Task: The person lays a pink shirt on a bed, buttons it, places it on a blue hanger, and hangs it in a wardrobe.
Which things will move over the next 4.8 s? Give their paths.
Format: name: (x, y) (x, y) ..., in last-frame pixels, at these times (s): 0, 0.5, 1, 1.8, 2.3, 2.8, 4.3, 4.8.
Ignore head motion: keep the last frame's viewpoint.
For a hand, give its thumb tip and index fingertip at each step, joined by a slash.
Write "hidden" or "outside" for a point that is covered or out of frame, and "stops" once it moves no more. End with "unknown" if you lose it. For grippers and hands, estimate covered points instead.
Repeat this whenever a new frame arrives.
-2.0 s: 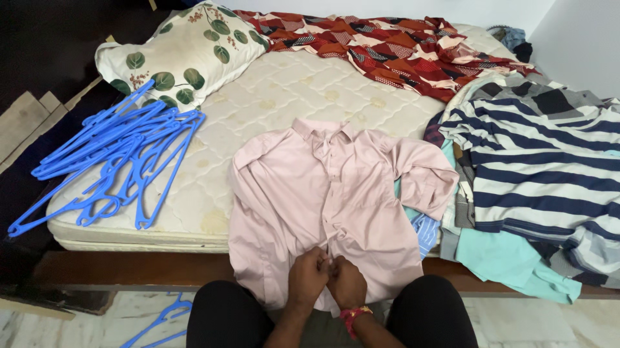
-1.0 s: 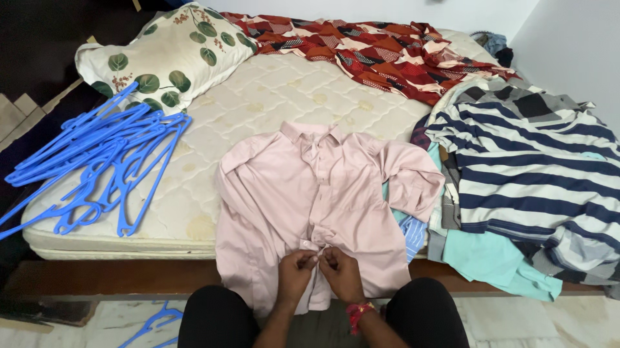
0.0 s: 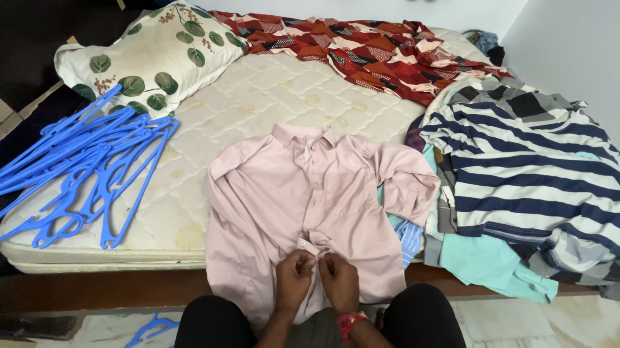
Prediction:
left hand: (314, 261)/(314, 260) (318, 256)/(315, 255) (319, 246)/(318, 248) (314, 227)/(312, 227) (307, 223)/(306, 223) (309, 222)/(309, 221) (312, 230)/(310, 226) (310, 235)/(309, 227)
right hand: (320, 261)/(323, 263) (321, 258)/(325, 266) (323, 250)/(329, 257) (322, 230)/(324, 231) (317, 224)/(316, 223) (319, 225)/(315, 225) (320, 233)/(322, 232) (318, 236)/(323, 236)

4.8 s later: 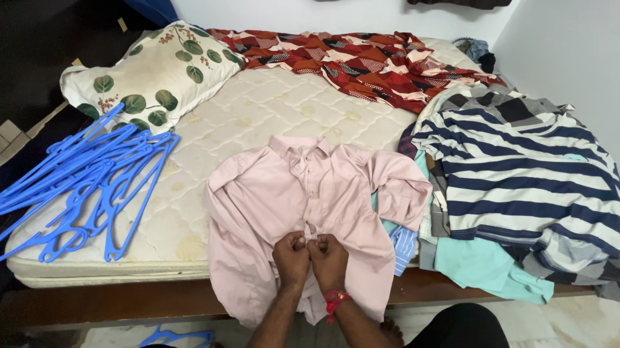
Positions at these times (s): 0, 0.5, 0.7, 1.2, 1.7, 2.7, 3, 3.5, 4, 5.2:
blue plastic hanger: (50, 220) (50, 220) (50, 220) (50, 220) (50, 220) (50, 220) (50, 220) (50, 220) (53, 206) (135, 110)
left hand: (303, 241)/(303, 233) (303, 254)/(302, 249) (307, 271)/(303, 265) (302, 292)/(299, 282) (303, 297)/(305, 283) (206, 215)/(202, 204) (133, 214)/(125, 204) (61, 227)/(57, 214) (41, 228)/(41, 217) (90, 126)/(99, 115)
right hand: (311, 241)/(315, 241) (317, 254)/(320, 260) (314, 266)/(319, 270) (301, 289)/(311, 294) (303, 298)/(305, 296) (217, 215)/(227, 200) (139, 212)/(148, 194) (81, 220)/(67, 203) (90, 194)/(63, 188) (161, 109)/(153, 99)

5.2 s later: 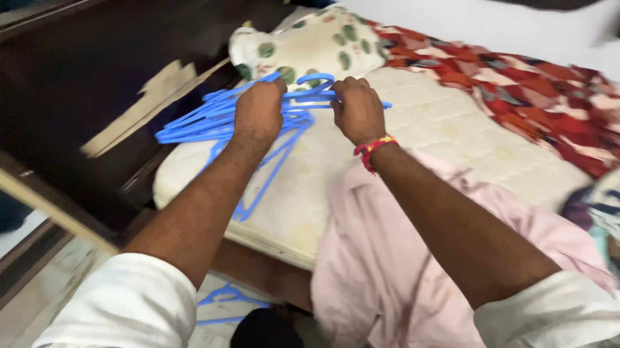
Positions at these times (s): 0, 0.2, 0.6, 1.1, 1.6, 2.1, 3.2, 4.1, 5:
pink button-up shirt: (421, 266) (421, 266) (421, 266) (421, 266) (421, 266) (423, 264) (434, 264) stops
blue plastic hanger: (310, 99) (383, 101) (466, 144) (476, 177) (486, 193) (482, 196) (472, 182) (439, 177) (438, 177)
left hand: (270, 105)/(279, 96) (344, 104)/(349, 97) (436, 139)/(443, 129) (448, 172)/(452, 163) (427, 180)/(432, 170) (422, 193)/(410, 182) (433, 161)/(439, 153) (410, 197)/(422, 181) (409, 196)/(418, 188)
right hand: (335, 104)/(332, 92) (407, 112)/(412, 101) (501, 161)/(509, 155) (519, 199)/(523, 193) (530, 211)/(535, 207) (534, 211)/(537, 202) (514, 194)/(515, 187) (476, 184)/(477, 179) (443, 211)/(451, 210)

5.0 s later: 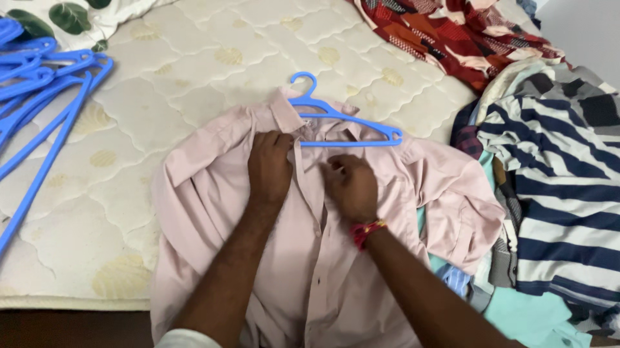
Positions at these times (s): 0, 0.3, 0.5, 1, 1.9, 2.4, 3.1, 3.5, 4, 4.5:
left hand: (281, 153)/(290, 140) (281, 156)/(290, 141) (280, 155)/(289, 141) (281, 154)/(288, 139) (278, 156)/(287, 140) (281, 154)/(289, 140) (283, 151)/(285, 126) (286, 148)/(288, 137) (294, 157)/(290, 145) (296, 169)/(295, 157)
right hand: (324, 166)/(333, 163) (318, 156)/(330, 152) (323, 152)/(330, 151) (327, 141)/(336, 141) (410, 116)/(404, 119) (387, 84)/(385, 83) (295, 158)/(293, 141) (301, 173)/(306, 156) (321, 152)/(322, 156) (314, 159)/(316, 154)

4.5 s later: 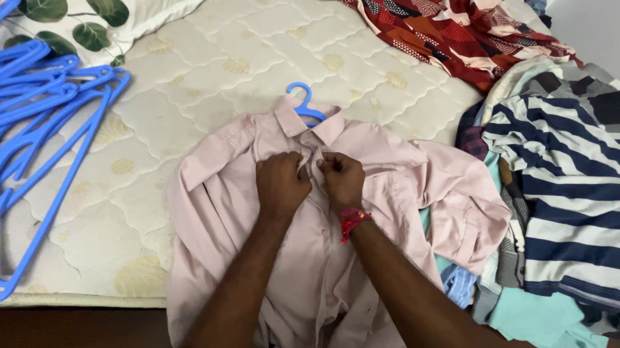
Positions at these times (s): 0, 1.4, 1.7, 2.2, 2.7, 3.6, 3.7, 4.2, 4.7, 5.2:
left hand: (302, 170)/(300, 159) (308, 169)/(304, 172) (305, 168)/(303, 168) (306, 166)/(303, 168) (305, 164)/(303, 165) (308, 163)/(304, 164) (308, 163)/(304, 165) (308, 162)/(306, 164) (306, 164)/(304, 162) (305, 160)/(302, 160)

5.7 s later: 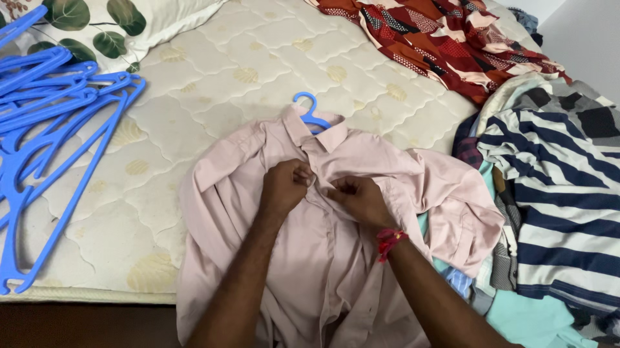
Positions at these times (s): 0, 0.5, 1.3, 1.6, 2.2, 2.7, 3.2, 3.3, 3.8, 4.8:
left hand: (304, 180)/(308, 171) (308, 185)/(303, 184) (315, 207)/(307, 204) (315, 204)/(310, 195) (322, 201)/(318, 193) (327, 211)/(322, 206) (319, 207)/(316, 205) (318, 206)/(316, 205) (323, 213)/(316, 212) (325, 219)/(321, 216)
right hand: (327, 191)/(330, 195) (328, 200)/(331, 201) (327, 199)/(328, 189) (329, 201)/(329, 193) (330, 199)/(329, 193) (336, 193)/(338, 184) (327, 203)/(327, 193) (325, 208)/(326, 198) (330, 219)/(332, 213) (336, 219)/(333, 217)

